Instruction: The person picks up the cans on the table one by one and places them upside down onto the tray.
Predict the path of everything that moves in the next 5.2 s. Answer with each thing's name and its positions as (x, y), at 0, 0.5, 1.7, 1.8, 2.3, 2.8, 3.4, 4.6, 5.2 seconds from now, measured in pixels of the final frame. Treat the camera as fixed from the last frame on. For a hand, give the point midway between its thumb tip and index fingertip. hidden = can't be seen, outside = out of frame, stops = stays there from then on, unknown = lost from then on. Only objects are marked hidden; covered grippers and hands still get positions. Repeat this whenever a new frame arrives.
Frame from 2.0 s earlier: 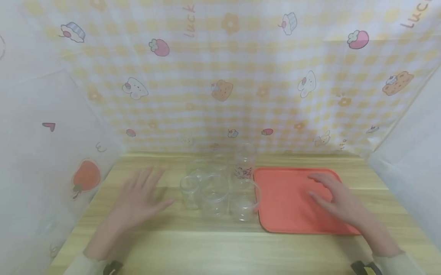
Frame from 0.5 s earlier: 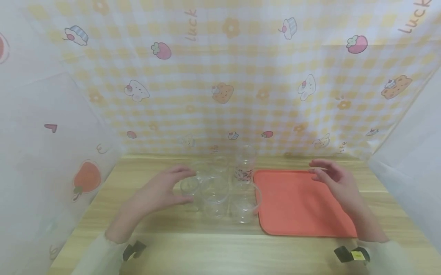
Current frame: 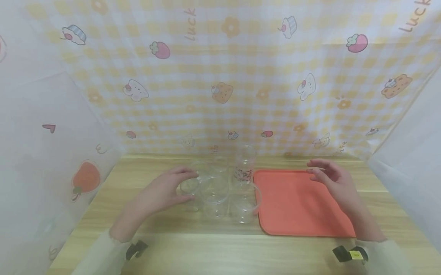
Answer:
slim clear plastic can: (192, 193) (191, 192) (173, 191) (171, 190) (167, 187) (165, 187) (163, 184) (169, 172) (174, 169)
left hand: (193, 187) (193, 187) (170, 182) (167, 182) (160, 178) (153, 176) (146, 173) (149, 165) (156, 162)

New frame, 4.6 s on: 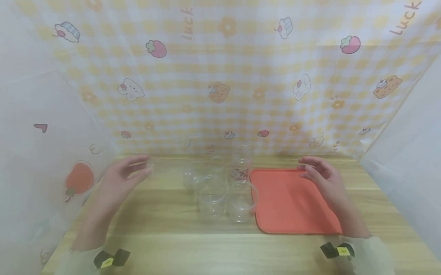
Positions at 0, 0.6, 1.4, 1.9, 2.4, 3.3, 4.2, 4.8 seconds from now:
slim clear plastic can: (166, 172) (171, 169) (181, 166) (187, 163) (190, 162) (196, 163) (201, 162) (205, 161)
left hand: (145, 165) (152, 162) (160, 161) (164, 158) (167, 158) (172, 159) (179, 157) (182, 156)
right hand: (304, 165) (301, 163) (297, 160) (294, 158) (291, 157) (288, 158) (282, 156) (279, 156)

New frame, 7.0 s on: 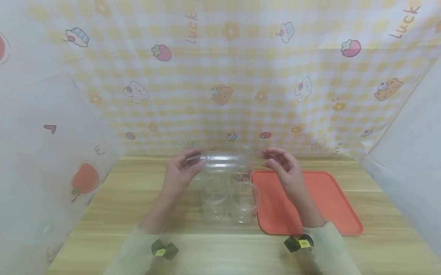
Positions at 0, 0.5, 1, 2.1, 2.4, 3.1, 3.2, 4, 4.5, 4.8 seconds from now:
slim clear plastic can: (223, 162) (228, 162) (231, 162) (233, 161) (234, 161) (242, 161) (244, 161) (256, 162) (263, 163) (265, 163)
left hand: (201, 157) (205, 158) (207, 158) (212, 157) (213, 158) (219, 176) (220, 181) (222, 190) stops
right hand: (266, 157) (263, 156) (258, 156) (250, 163) (250, 164) (259, 162) (261, 162) (271, 164) (276, 165) (278, 165)

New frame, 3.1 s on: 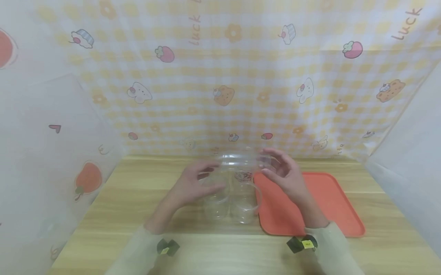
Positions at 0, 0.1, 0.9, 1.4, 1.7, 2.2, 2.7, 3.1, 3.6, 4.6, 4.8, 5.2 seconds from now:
slim clear plastic can: (244, 161) (245, 161) (258, 163) (265, 164) (266, 163) (270, 163) (278, 162) (286, 162) (292, 162) (299, 163) stops
left hand: (221, 176) (221, 181) (223, 190) stops
right hand: (261, 162) (262, 162) (272, 165) (277, 166) (279, 166) (283, 164) (291, 164) (300, 164) (306, 165) (314, 165) stops

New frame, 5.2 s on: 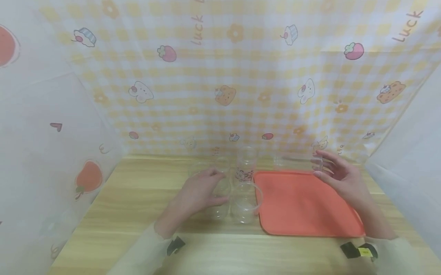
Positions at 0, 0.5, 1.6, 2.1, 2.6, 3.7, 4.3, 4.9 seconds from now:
slim clear plastic can: (302, 162) (302, 161) (304, 158) (307, 160) (313, 162) (328, 176) stops
right hand: (316, 166) (316, 164) (316, 159) (315, 160) (314, 161) (328, 169) stops

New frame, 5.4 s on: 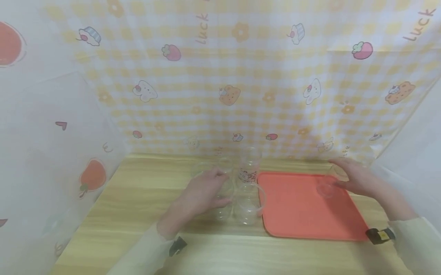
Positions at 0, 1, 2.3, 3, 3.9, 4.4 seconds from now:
wide clear plastic can: (222, 200) (221, 200) (214, 196) (206, 189) (201, 183) (203, 179)
left hand: (229, 191) (230, 191) (215, 188) (199, 182) (185, 174) (179, 170)
right hand: (329, 173) (338, 169) (337, 176) (339, 177) (339, 177) (336, 174)

